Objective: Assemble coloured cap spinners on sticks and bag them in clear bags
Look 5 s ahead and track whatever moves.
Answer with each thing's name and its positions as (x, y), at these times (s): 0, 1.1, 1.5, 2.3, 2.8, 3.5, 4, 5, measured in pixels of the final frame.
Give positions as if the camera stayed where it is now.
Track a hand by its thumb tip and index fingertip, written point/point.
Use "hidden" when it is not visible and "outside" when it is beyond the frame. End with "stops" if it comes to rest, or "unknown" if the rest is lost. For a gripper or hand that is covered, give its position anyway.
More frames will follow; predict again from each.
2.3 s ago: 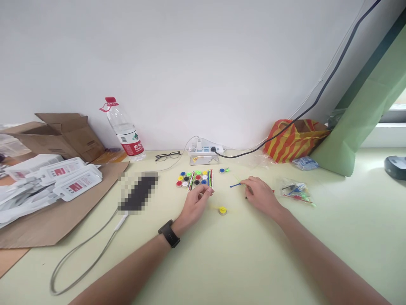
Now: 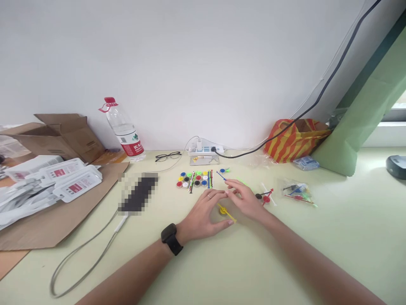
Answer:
yellow spinner: (223, 210) (223, 210) (223, 210) (236, 227) (269, 204) stops
blue arrow stick: (222, 177) (229, 174) (228, 174) (230, 181) (229, 192) (278, 299) (258, 229) (223, 205)
blue cap: (222, 170) (222, 170) (221, 170) (221, 180) (221, 193) (228, 212) (226, 209) (223, 207)
left hand: (233, 224)/(233, 198) (233, 223)/(233, 200) (232, 222)/(232, 201) (233, 233)/(234, 229) (225, 210)/(227, 202) (229, 217)/(234, 211) (227, 214)/(231, 210) (224, 211)/(226, 209)
right hand: (227, 190)/(223, 181) (230, 185)/(226, 178) (230, 186)/(225, 177) (236, 181)/(233, 189) (235, 184)/(238, 199) (265, 301)/(277, 297) (254, 210)/(263, 226) (229, 204)/(231, 206)

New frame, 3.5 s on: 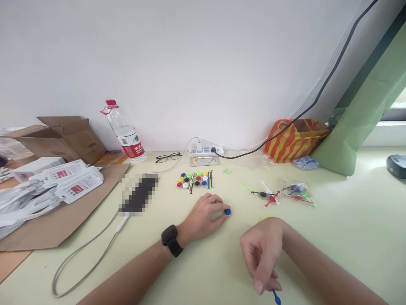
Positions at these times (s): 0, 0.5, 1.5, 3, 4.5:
blue arrow stick: (277, 297) (257, 229) (223, 206) stops
left hand: (228, 218)/(234, 211) (226, 215)/(231, 211) (224, 212)/(226, 209) (227, 217)/(224, 213) (209, 190)/(212, 187)
right hand: (264, 300)/(276, 297) (253, 210)/(262, 226) (228, 205)/(230, 207) (229, 208)/(229, 212) (246, 190)/(243, 184)

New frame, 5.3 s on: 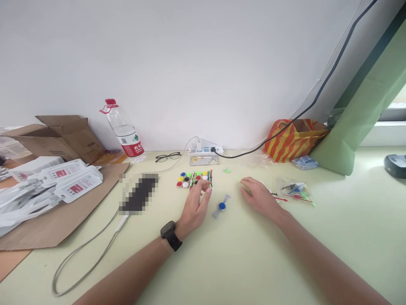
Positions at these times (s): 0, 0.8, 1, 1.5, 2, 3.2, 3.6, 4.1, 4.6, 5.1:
green arrow stick: (242, 184) (241, 176) (234, 173) (238, 181) (235, 175) (232, 179) (232, 182) (231, 183) (229, 188) (228, 190)
green cap: (227, 170) (227, 170) (227, 170) (227, 171) (230, 172) (225, 176) (223, 179) (224, 180) (220, 186) (215, 195)
left hand: (210, 189)/(213, 186) (210, 189)/(213, 186) (210, 189)/(213, 186) (210, 188)/(213, 186) (210, 188)/(213, 186) (210, 188)/(213, 187) (211, 189)/(213, 187) (211, 189)/(213, 188) (213, 192)/(213, 188) (214, 201)/(217, 188)
right hand: (244, 190)/(239, 188) (250, 180)/(243, 177) (243, 184)/(235, 179) (245, 180)/(250, 191) (240, 186)/(238, 187) (239, 185)/(239, 190) (240, 187)/(239, 191) (238, 187)/(241, 195) (237, 191)/(241, 199) (238, 191)/(244, 200)

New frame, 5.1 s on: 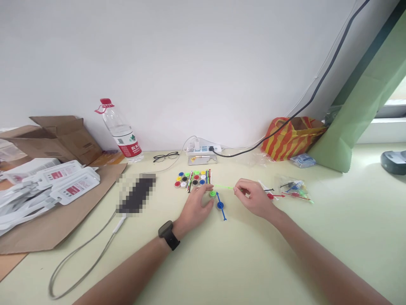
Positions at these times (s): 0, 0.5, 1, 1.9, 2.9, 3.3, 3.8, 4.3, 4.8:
blue arrow stick: (221, 205) (228, 209) (227, 209) (254, 190) (254, 190) (254, 190) (254, 190) (254, 190) hidden
blue cap: (220, 205) (227, 210) (227, 209) (254, 190) (254, 190) (254, 190) (254, 190) (254, 190) hidden
green arrow stick: (226, 189) (233, 201) (210, 193) (217, 202) (218, 206) (219, 206) (219, 206) (223, 207) (223, 207)
green cap: (213, 194) (213, 196) (214, 198) (222, 204) (223, 206) stops
left hand: (212, 200)/(215, 187) (210, 199)/(215, 191) (209, 198)/(215, 198) (221, 206)/(223, 202) (223, 212)/(225, 207) (223, 211)/(225, 208) (224, 210)/(225, 210) (227, 217)/(226, 212) (215, 195)/(217, 193)
right hand: (236, 190)/(241, 198) (243, 197)/(253, 200) (225, 211)/(219, 209) (225, 204)/(225, 202) (231, 210)/(227, 205) (230, 208)/(226, 204) (228, 207)/(226, 204) (228, 207)/(224, 204) (233, 191)/(230, 189)

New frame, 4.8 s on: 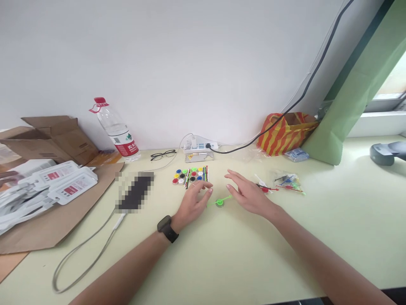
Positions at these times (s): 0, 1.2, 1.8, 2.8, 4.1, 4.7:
yellow spinner: hidden (257, 193) (255, 198) (253, 200) (229, 208) (227, 219)
blue arrow stick: hidden (249, 185) (236, 193) (230, 195) (222, 206) (221, 215)
blue cap: hidden (249, 186) (236, 194) (230, 195) (222, 206) (220, 214)
green arrow stick: (221, 201) (221, 201) (221, 201) (221, 201) (214, 206) (214, 211)
green cap: (219, 202) (219, 202) (219, 202) (219, 202) (212, 206) (212, 211)
black spinner: hidden hidden hidden (236, 193) (213, 199) (208, 206)
red spinner: (265, 189) hidden (253, 194) (250, 196) (229, 204) (224, 209)
white spinner: hidden hidden (242, 187) (242, 190) (226, 198) (225, 203)
left hand: (212, 190)/(214, 188) (204, 183)/(203, 188) (204, 184)/(205, 189) (207, 186)/(206, 191) (224, 213)/(227, 195) (226, 221)/(226, 200)
right hand: (229, 185)/(226, 184) (253, 194)/(254, 185) (250, 195)/(243, 185) (246, 198)/(239, 191) (224, 217)/(219, 197) (237, 190)/(234, 183)

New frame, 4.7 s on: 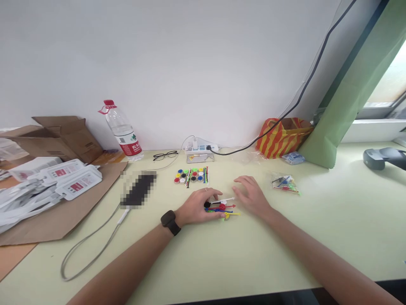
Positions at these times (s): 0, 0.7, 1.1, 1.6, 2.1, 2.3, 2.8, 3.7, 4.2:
clear plastic bag: (249, 158) (249, 159) (243, 159) (225, 159) (213, 149) (210, 149) (204, 146) (198, 148) (207, 167)
clear plastic bag: hidden hidden hidden (231, 167) (231, 209) (231, 209) (244, 186) (257, 163) (250, 154)
left hand: (225, 218)/(224, 199) (213, 194)/(216, 190) (233, 201)/(230, 200) (227, 154)/(220, 128) (208, 150)/(207, 152) (205, 150)/(203, 153) (200, 145)/(198, 149) (197, 150)/(190, 154) (206, 154)/(200, 163)
right hand: (235, 189)/(233, 183) (246, 164)/(243, 164) (249, 159)/(245, 155) (242, 147)/(234, 143) (238, 149)/(237, 154) (233, 172)/(235, 179) (221, 276)/(221, 280) (258, 161)/(266, 154) (242, 146)/(241, 148)

